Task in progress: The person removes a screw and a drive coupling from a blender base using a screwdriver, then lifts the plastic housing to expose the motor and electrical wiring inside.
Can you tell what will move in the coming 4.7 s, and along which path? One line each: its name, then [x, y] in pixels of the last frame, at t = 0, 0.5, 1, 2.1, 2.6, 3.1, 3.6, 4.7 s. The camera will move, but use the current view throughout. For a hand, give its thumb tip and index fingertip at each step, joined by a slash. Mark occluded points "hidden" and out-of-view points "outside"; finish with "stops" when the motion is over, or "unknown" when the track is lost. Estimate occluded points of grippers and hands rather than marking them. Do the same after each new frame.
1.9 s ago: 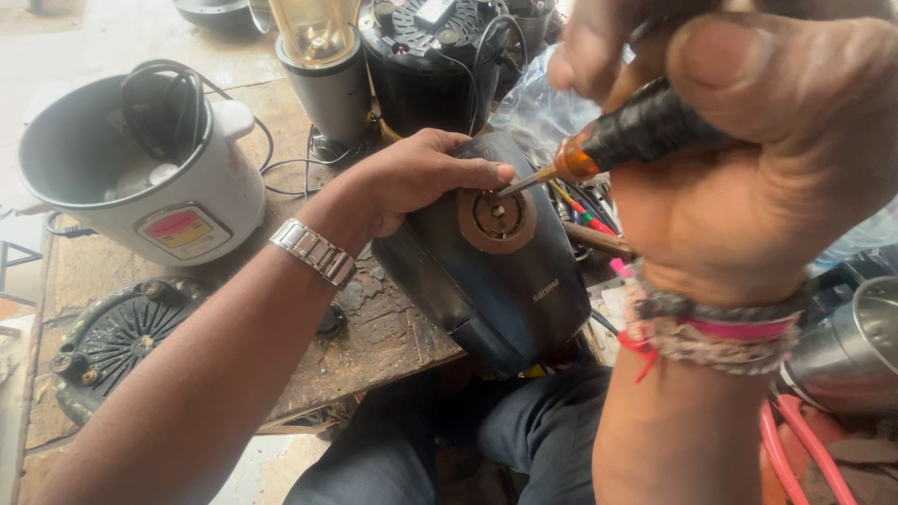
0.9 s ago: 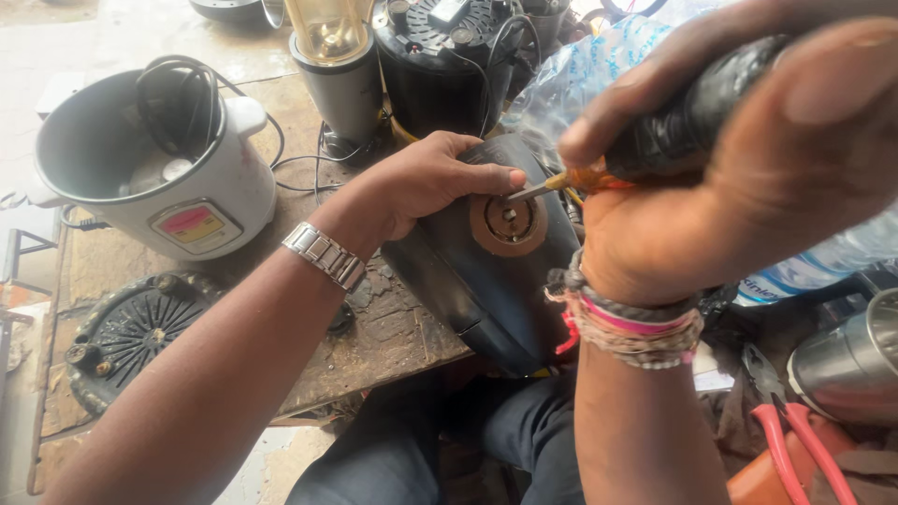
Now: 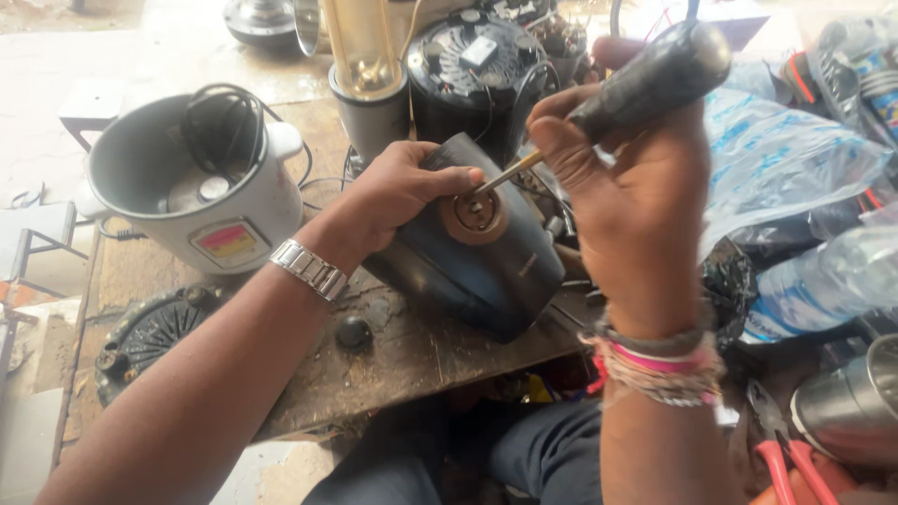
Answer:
screwdriver with orange and black taped handle: [582, 126] [557, 91] [567, 109] [572, 104] [605, 136] [588, 130] stops
black blender base with copper ring: [469, 247] [464, 224] stops
left hand: [479, 174]/[477, 179] [471, 154]/[468, 158] [471, 157]/[470, 161] stops
right hand: [539, 124]/[601, 63] [496, 117]/[528, 76] [500, 115]/[543, 66] [523, 126]/[551, 80] [543, 158]/[581, 114] [531, 155]/[570, 114] [527, 154]/[568, 111] [741, 78]/[753, 20]

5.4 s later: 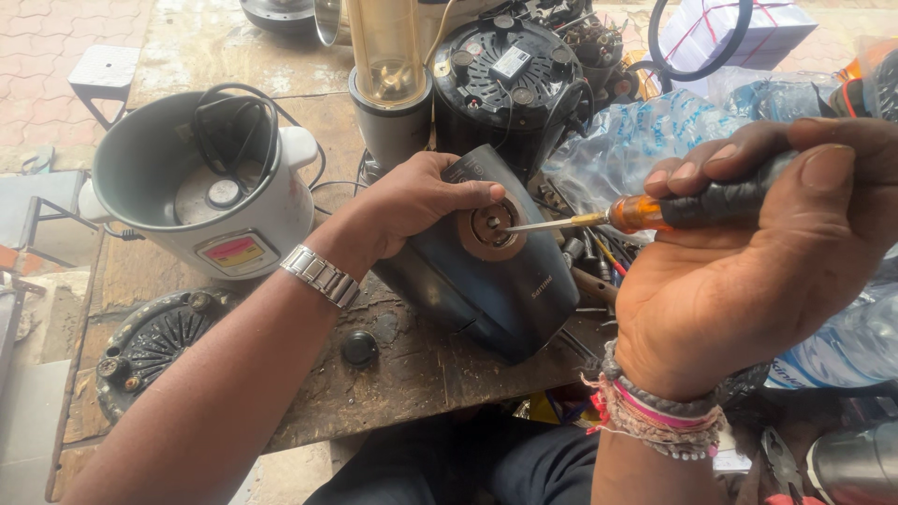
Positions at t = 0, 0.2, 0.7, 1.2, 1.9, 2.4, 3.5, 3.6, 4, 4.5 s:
screwdriver with orange and black taped handle: [643, 213] [632, 208] [626, 198] [632, 207] [624, 213] [632, 219] [680, 254] [637, 268] stops
right hand: [845, 216]/[858, 150] [852, 237]/[859, 167] [855, 70]/[828, 26] [865, 128]/[838, 80] [871, 160]/[817, 124] [880, 174]/[810, 147] [703, 275]/[704, 259] [640, 287]/[643, 271] [498, 234]/[518, 232] [489, 233]/[513, 236]

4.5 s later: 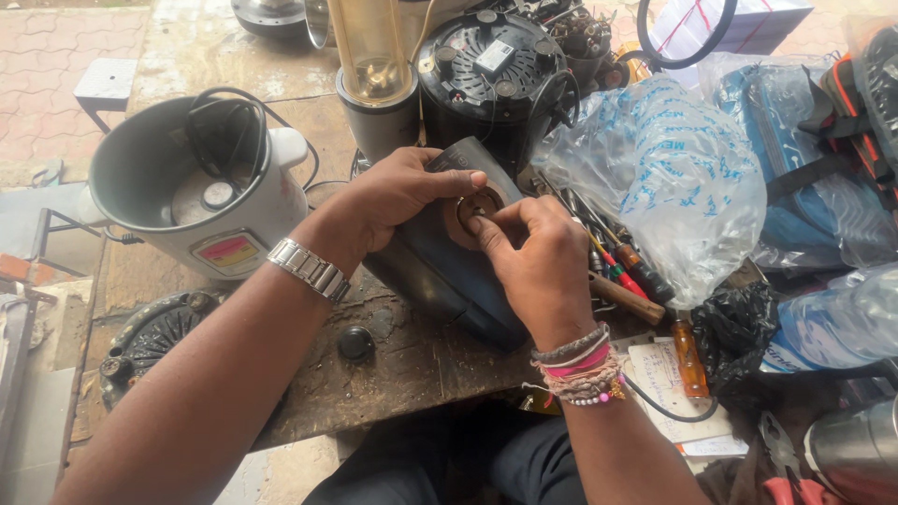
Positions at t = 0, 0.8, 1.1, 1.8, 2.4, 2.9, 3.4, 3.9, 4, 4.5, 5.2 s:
right hand: [479, 224]/[503, 227] [485, 225]/[490, 211] [482, 226]/[493, 216] [481, 227]/[491, 215] [482, 204]/[492, 207] [465, 205]/[487, 206] [462, 198]/[488, 207] [466, 201]/[484, 202] [464, 209]/[470, 199] [464, 201]/[488, 206] [466, 204]/[477, 195]

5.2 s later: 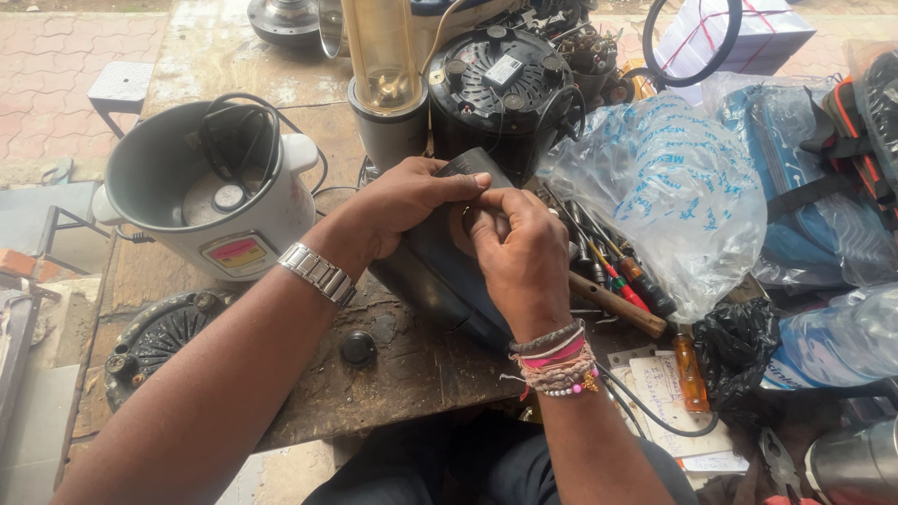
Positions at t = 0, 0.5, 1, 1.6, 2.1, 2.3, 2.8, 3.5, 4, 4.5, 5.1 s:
left hand: [484, 177]/[482, 201] [485, 180]/[484, 200] [484, 181]/[484, 194] [482, 176]/[485, 190] [475, 162]/[479, 193] [466, 150]/[478, 194] [466, 158]/[470, 196] [467, 161]/[469, 189] [470, 166]/[470, 171] [461, 174]/[476, 198] [456, 179]/[471, 202]
right hand: [475, 210]/[485, 202] [499, 183]/[504, 187] [397, 393]/[396, 386] [512, 233]/[519, 217] [489, 228]/[490, 212] [490, 229]/[490, 215] [490, 228]/[487, 213] [489, 226]/[487, 210] [487, 223]/[495, 219] stops

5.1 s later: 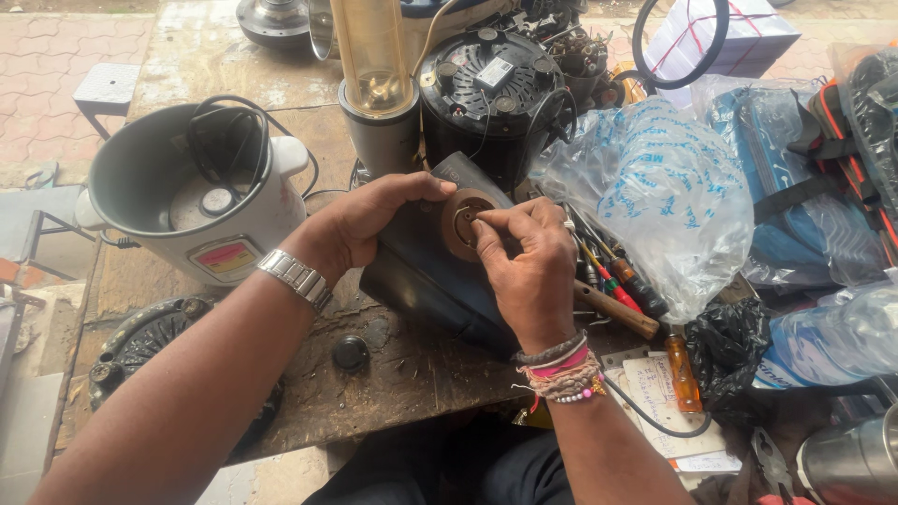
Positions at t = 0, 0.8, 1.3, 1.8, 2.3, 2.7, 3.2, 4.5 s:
round black plastic knob: [351, 353] [351, 353] [351, 353] [351, 353] [445, 278] [555, 189] [547, 196] [475, 222]
right hand: [476, 226]/[483, 218] [476, 225]/[485, 220] [542, 203]/[547, 196] [463, 291]/[463, 295] [346, 368]/[333, 355] [582, 198]/[540, 175] [576, 198]/[541, 184] [471, 237]/[482, 204]

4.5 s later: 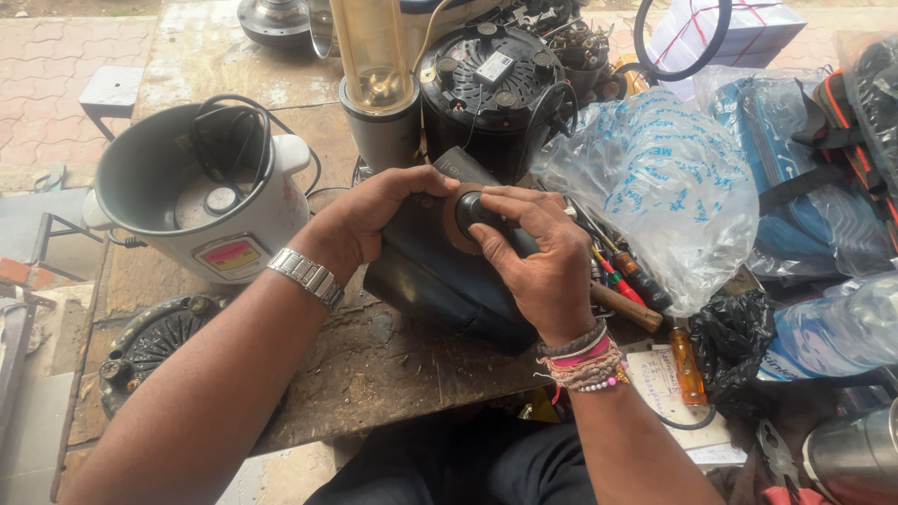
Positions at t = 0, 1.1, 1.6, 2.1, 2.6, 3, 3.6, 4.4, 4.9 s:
round black plastic knob: [477, 215] [481, 218] [486, 237] [351, 374] [360, 371] stops
small metal fitting: hidden hidden hidden hidden hidden [515, 221] [483, 219] stops
right hand: [474, 231]/[485, 198] [467, 234]/[497, 190] [470, 269]/[515, 228] [364, 374]/[372, 362] [391, 367]/[387, 366] [518, 218]/[517, 201] [496, 231]/[495, 213] stops

